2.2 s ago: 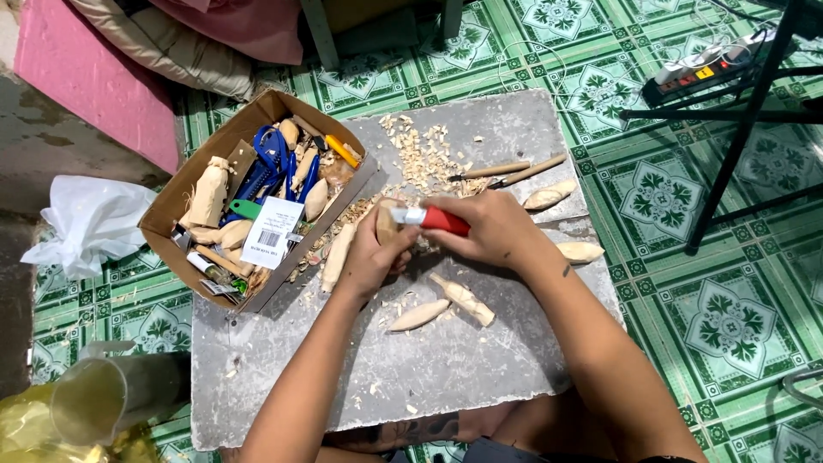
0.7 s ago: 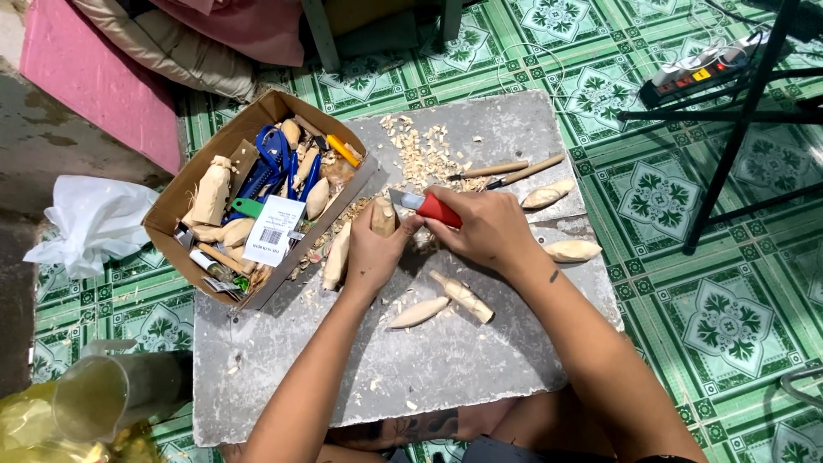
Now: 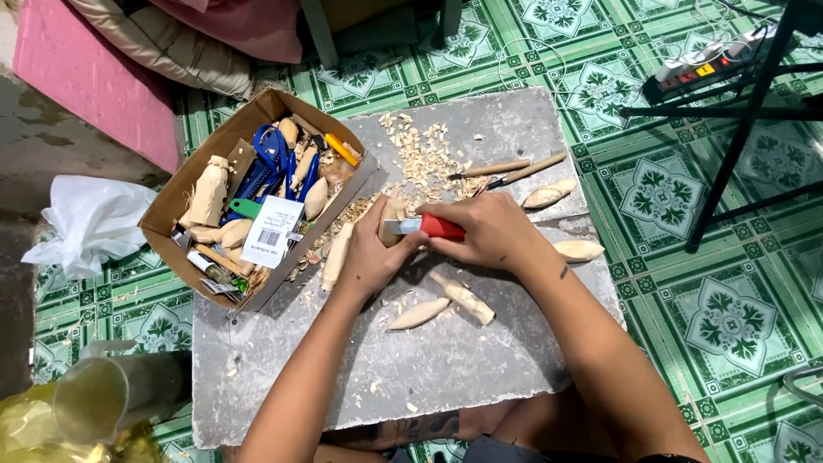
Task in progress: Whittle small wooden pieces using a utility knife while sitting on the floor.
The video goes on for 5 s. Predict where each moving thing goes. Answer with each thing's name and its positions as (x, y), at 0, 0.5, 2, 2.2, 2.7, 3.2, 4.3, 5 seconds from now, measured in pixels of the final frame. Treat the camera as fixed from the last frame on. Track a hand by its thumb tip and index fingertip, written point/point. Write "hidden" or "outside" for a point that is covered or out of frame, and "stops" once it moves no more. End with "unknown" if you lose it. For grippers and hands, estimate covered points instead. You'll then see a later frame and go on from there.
red utility knife: (432, 226) (431, 218) (427, 223) (426, 219) (429, 207) (435, 211) (434, 204) (428, 229)
partly whittled wooden block: (391, 224) (388, 218) (383, 220) (383, 219) (385, 218) (386, 221) (374, 221) (392, 222)
left hand: (431, 235)/(405, 223) (435, 222)/(402, 222) (431, 229)/(396, 229) (428, 226)/(396, 228) (420, 211)/(395, 231) (409, 220)/(400, 218) (413, 218)/(390, 235) (427, 232)/(412, 224)
right hand: (430, 243)/(423, 213) (430, 236)/(424, 207) (425, 242)/(421, 210) (426, 237)/(425, 211) (425, 223)/(429, 197) (426, 225)/(425, 199) (427, 226)/(426, 195) (426, 242)/(419, 218)

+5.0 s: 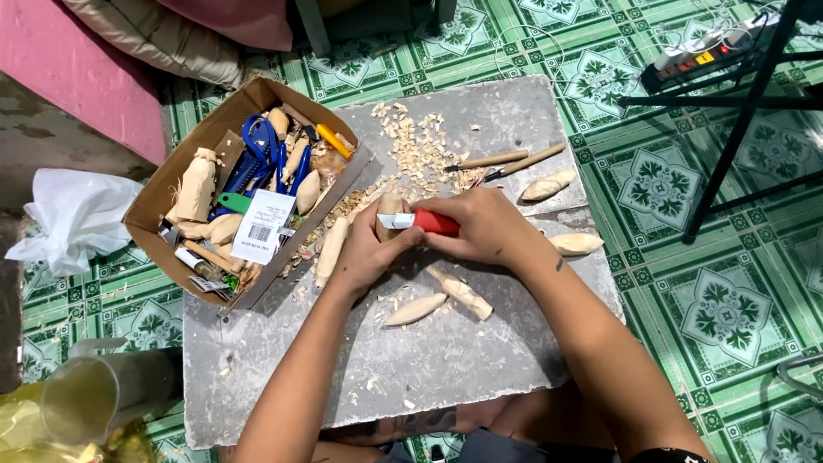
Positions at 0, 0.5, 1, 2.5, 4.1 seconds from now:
red utility knife: (426, 223) (429, 217) (438, 198) (423, 219) (495, 166)
partly whittled wooden block: (388, 216) (384, 216) (382, 215) (401, 232) (455, 182)
left hand: (425, 226)/(409, 218) (427, 222)/(400, 230) (420, 210)/(396, 222) (431, 246)/(412, 226) unknown
right hand: (424, 237)/(417, 211) (426, 235)/(422, 204) (431, 215)/(432, 188) (413, 243)/(407, 213) (466, 178)/(476, 180)

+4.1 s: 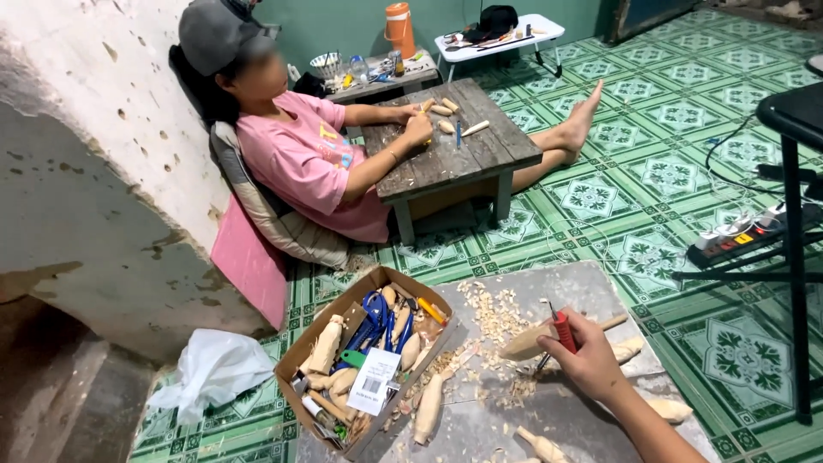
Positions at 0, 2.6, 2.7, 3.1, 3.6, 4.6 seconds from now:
red utility knife: (562, 329) (531, 342) (532, 341) (533, 340) (537, 338) (515, 366)
partly whittled wooden block: (529, 342) (514, 356) (513, 356) (510, 356) (506, 353) (478, 361)
right hand: (538, 339)/(547, 341) (517, 359)/(524, 346) (515, 358)/(522, 348) (517, 360)/(524, 346) (519, 355)/(520, 337) (510, 380)/(500, 356)

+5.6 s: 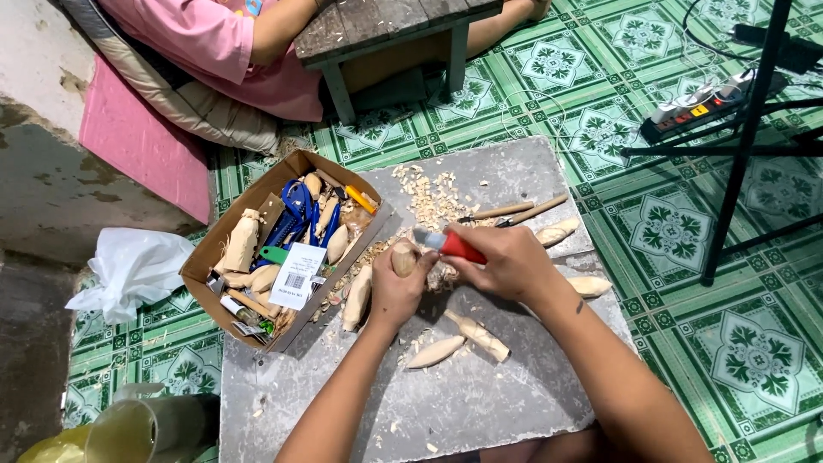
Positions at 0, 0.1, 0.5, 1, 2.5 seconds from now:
red utility knife: (454, 246) (458, 241) (451, 251) (447, 256) (436, 249)
partly whittled wooden block: (404, 260) (399, 256) (392, 254) (379, 251) (395, 255)
left hand: (438, 255)/(420, 272) (432, 245)/(415, 266) (423, 245)/(410, 248) (398, 235)/(395, 245) (423, 245)/(414, 251)
right hand: (450, 261)/(444, 232) (453, 257)/(449, 226) (448, 265)/(442, 234) (449, 270)/(441, 241) (442, 256)/(449, 276)

